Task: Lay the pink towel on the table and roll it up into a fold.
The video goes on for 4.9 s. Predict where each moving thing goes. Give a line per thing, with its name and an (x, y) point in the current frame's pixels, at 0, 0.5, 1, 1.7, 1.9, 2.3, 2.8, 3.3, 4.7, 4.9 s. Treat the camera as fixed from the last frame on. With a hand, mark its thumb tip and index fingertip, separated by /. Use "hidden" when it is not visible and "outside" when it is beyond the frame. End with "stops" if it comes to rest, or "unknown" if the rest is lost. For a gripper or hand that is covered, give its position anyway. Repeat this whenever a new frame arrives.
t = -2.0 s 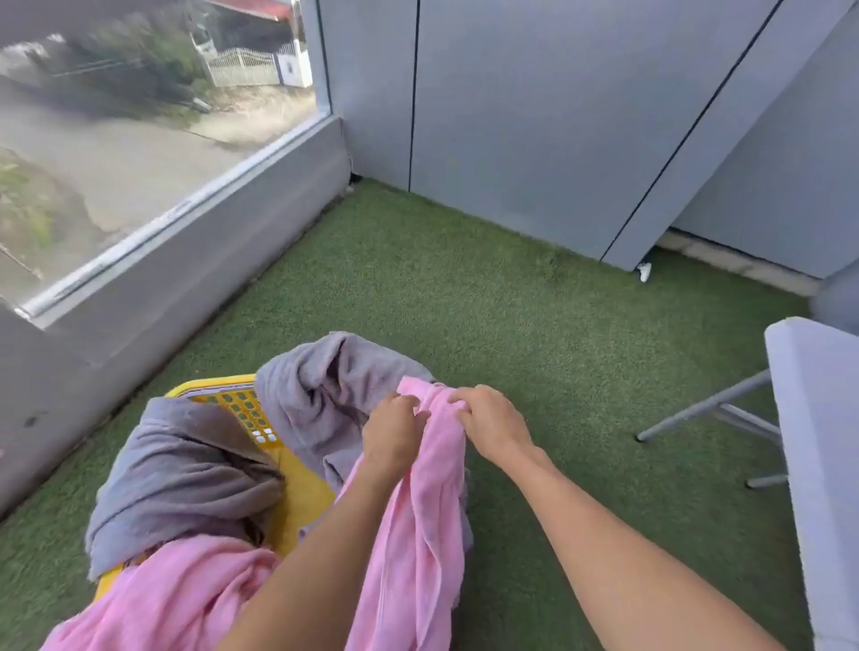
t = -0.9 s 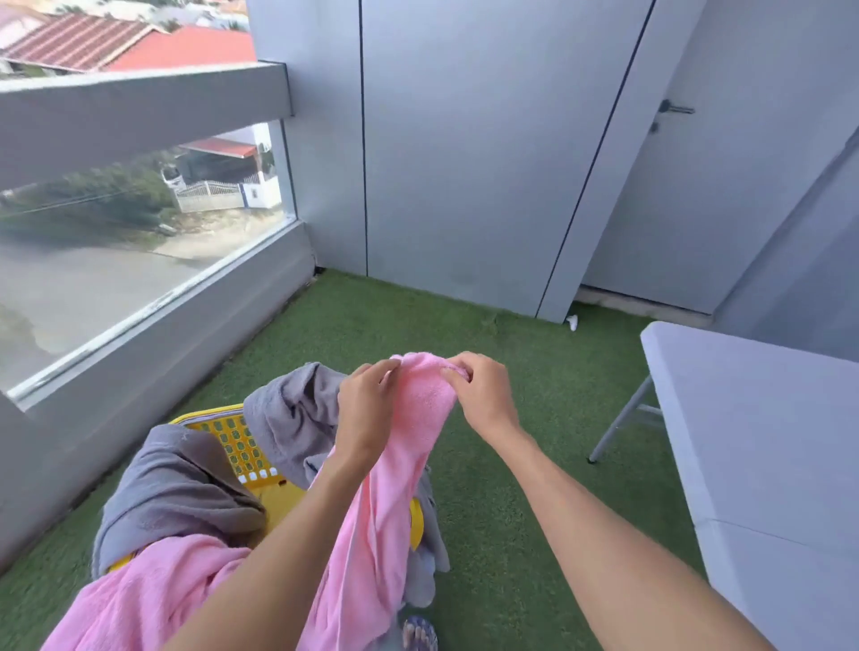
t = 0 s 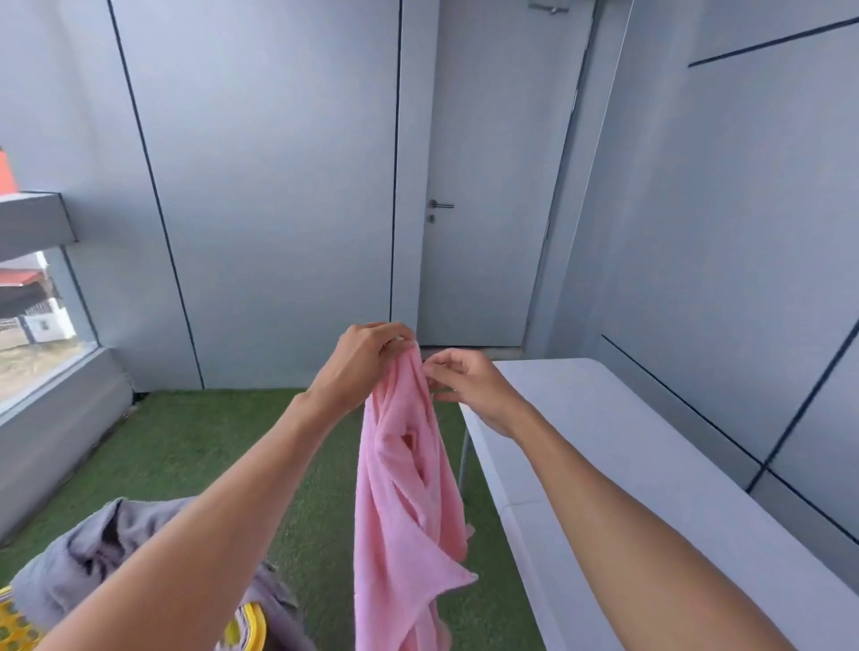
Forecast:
pink towel: (407, 517) (430, 396) (403, 338) (399, 286) (407, 270) (419, 259) (411, 256) (411, 254) (411, 261) (413, 262)
left hand: (405, 338)/(411, 343) (425, 295)/(421, 306) (381, 276)/(367, 294) (389, 236)/(378, 248) (408, 220)/(400, 228) (419, 224)/(410, 231) (424, 219)/(417, 223) (415, 214)/(408, 219) (419, 236)/(413, 243) (408, 236)/(402, 248)
right hand: (424, 368)/(421, 370) (435, 297)/(433, 305) (437, 261)/(440, 266) (449, 233)/(446, 236) (434, 237)/(431, 239) (439, 226)/(438, 230) (422, 230)/(421, 232) (426, 233)/(425, 233) (436, 222)/(439, 225) (451, 222)/(451, 223)

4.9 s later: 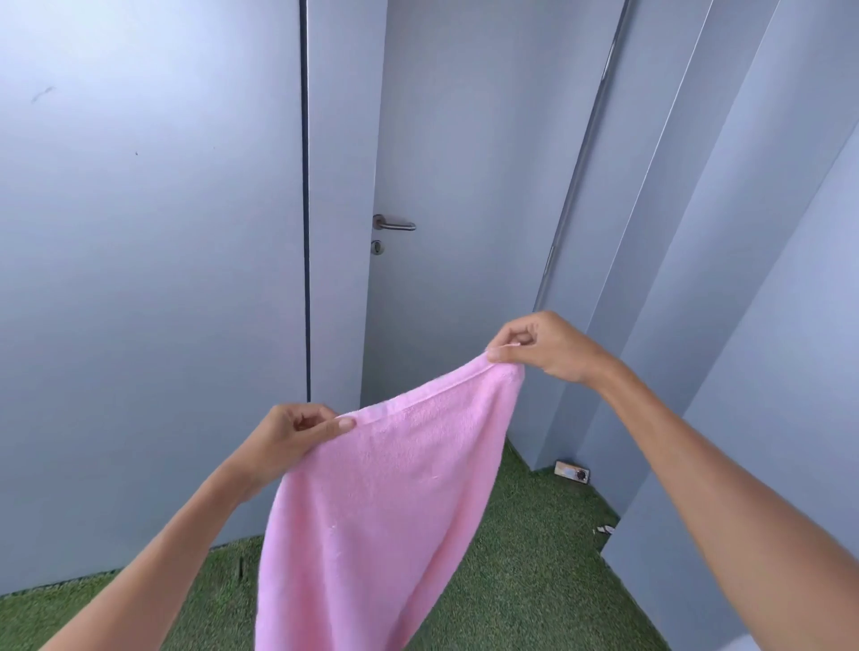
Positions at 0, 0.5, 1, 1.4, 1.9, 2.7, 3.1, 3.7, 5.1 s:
pink towel: (380, 517) (386, 519) (375, 539) (402, 516) (445, 641) outside outside outside hidden
left hand: (356, 418)/(333, 445) (405, 425)/(383, 438) (414, 417)/(396, 429) (338, 465)/(315, 476) (406, 598)/(390, 610) outside outside outside unknown
right hand: (490, 354)/(486, 352) (452, 384)/(451, 388) (412, 430)/(408, 426) (490, 409)/(493, 413) (578, 594)/(574, 571) (801, 614)/(787, 612) (822, 640)/(824, 647) outside unknown

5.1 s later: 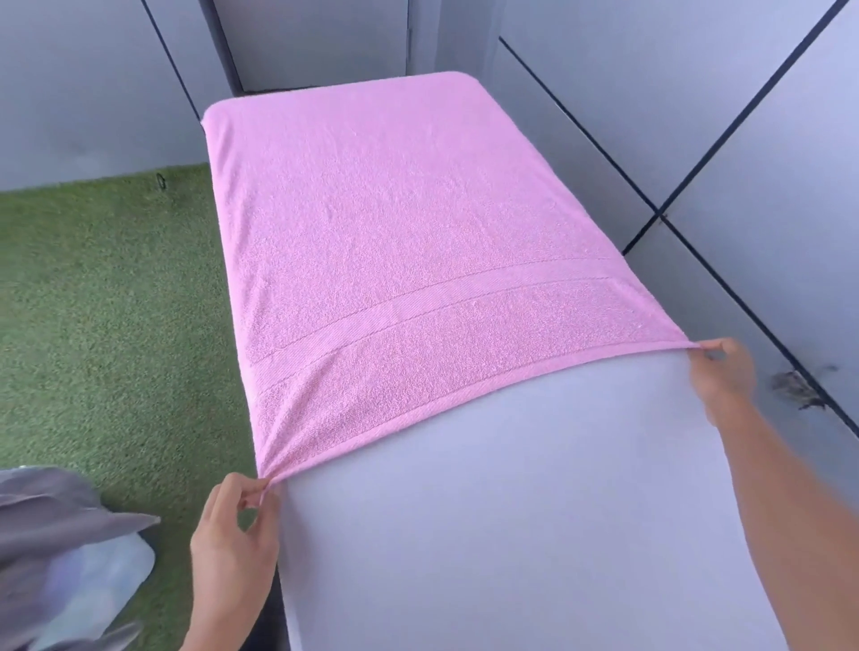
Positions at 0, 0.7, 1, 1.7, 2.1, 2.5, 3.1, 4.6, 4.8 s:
pink towel: (409, 248) (523, 456) (559, 491) (595, 420) (576, 419) (555, 425) (547, 409) (542, 403) (550, 411)
left hand: (279, 492)/(272, 503) outside outside outside outside outside outside outside outside
right hand: (695, 350)/(695, 348) outside outside outside outside outside outside outside outside

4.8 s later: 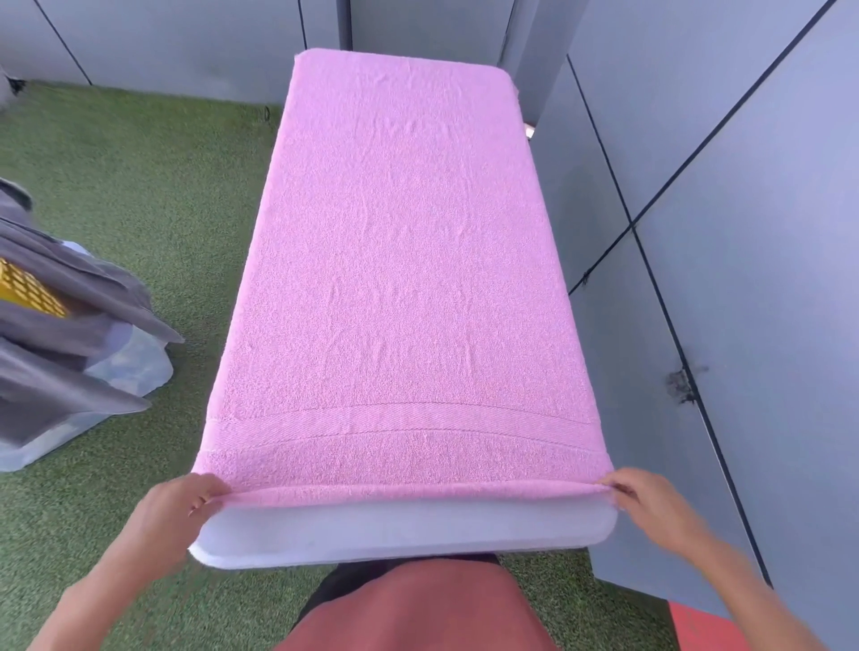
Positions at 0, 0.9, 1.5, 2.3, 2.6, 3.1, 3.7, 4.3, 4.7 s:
left hand: (218, 506)/(231, 499) (203, 508)/(224, 485) (208, 504)/(228, 488) (204, 507)/(218, 498) (220, 489)/(221, 477) (211, 534)/(225, 485) (223, 470)/(225, 467) (216, 479)/(232, 456) (223, 452)/(230, 448)
right hand: (611, 497)/(600, 500) (609, 492)/(594, 478) (621, 500)/(605, 483) (618, 502)/(608, 490) (604, 474)/(606, 463) (595, 498)/(591, 471) (599, 461)/(594, 452) (599, 468)/(587, 453) (590, 456)/(593, 447)

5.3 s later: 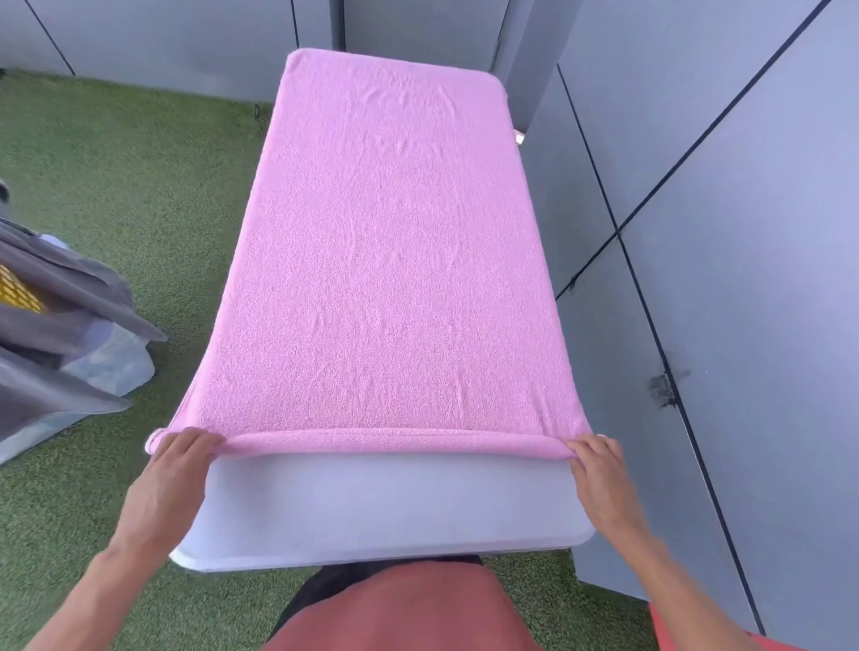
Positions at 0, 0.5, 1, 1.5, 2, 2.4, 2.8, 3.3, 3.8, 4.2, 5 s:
left hand: (203, 466)/(216, 450) (202, 465)/(211, 449) (199, 458)/(219, 443) (214, 478)/(222, 444) (204, 447)/(228, 437) (217, 469)/(225, 437) (211, 442)/(231, 419) (200, 456)/(219, 432) (200, 444)/(232, 429) (212, 443)/(223, 423) (217, 413)/(223, 407)
right hand: (578, 468)/(565, 447) (573, 455)/(569, 451) (580, 463)/(571, 456) (561, 463)/(562, 443) (574, 458)/(565, 436) (561, 457)/(564, 435) (574, 439)/(563, 423) (558, 451)/(560, 429) (570, 448)/(565, 444) (564, 439)/(561, 429) (564, 419)/(555, 412)

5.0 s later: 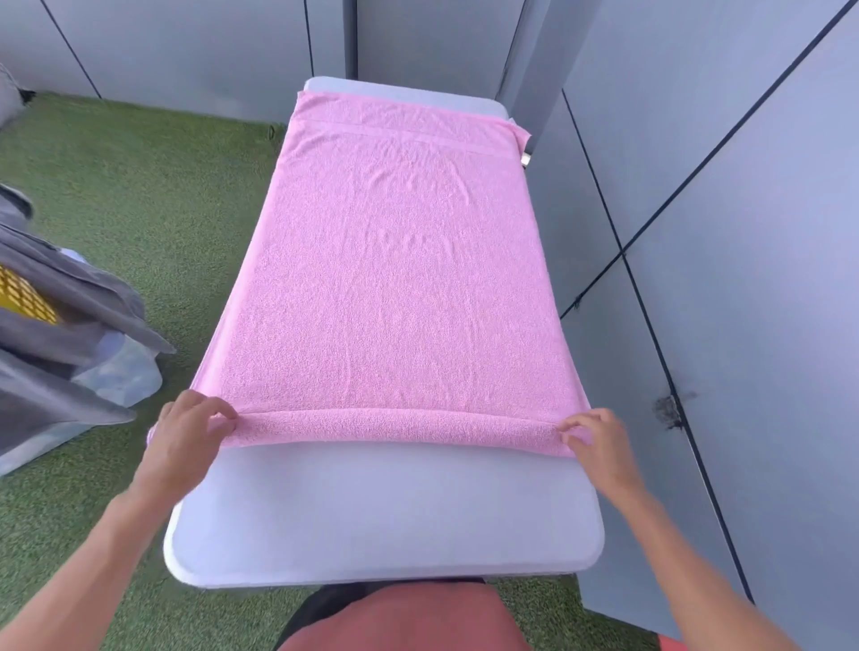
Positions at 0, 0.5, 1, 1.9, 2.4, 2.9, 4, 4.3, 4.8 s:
pink towel: (397, 285) (397, 281) (397, 290) (398, 292) (398, 292) (398, 297) (395, 311) (397, 300) (395, 301)
left hand: (222, 427)/(229, 421) (227, 441)/(244, 414) (231, 431)/(234, 420) (235, 442)/(239, 420) (233, 436)/(244, 414) (235, 440)/(247, 411) (237, 442)/(250, 417) (234, 417)/(242, 407) (235, 428)/(247, 415)
right hand: (568, 440)/(558, 432) (562, 447)/(552, 426) (561, 444)/(556, 442) (552, 449)/(555, 434) (556, 449)/(555, 438) (559, 432)/(554, 424) (556, 460)/(547, 432) (559, 433)/(554, 423) (558, 450)/(549, 425)

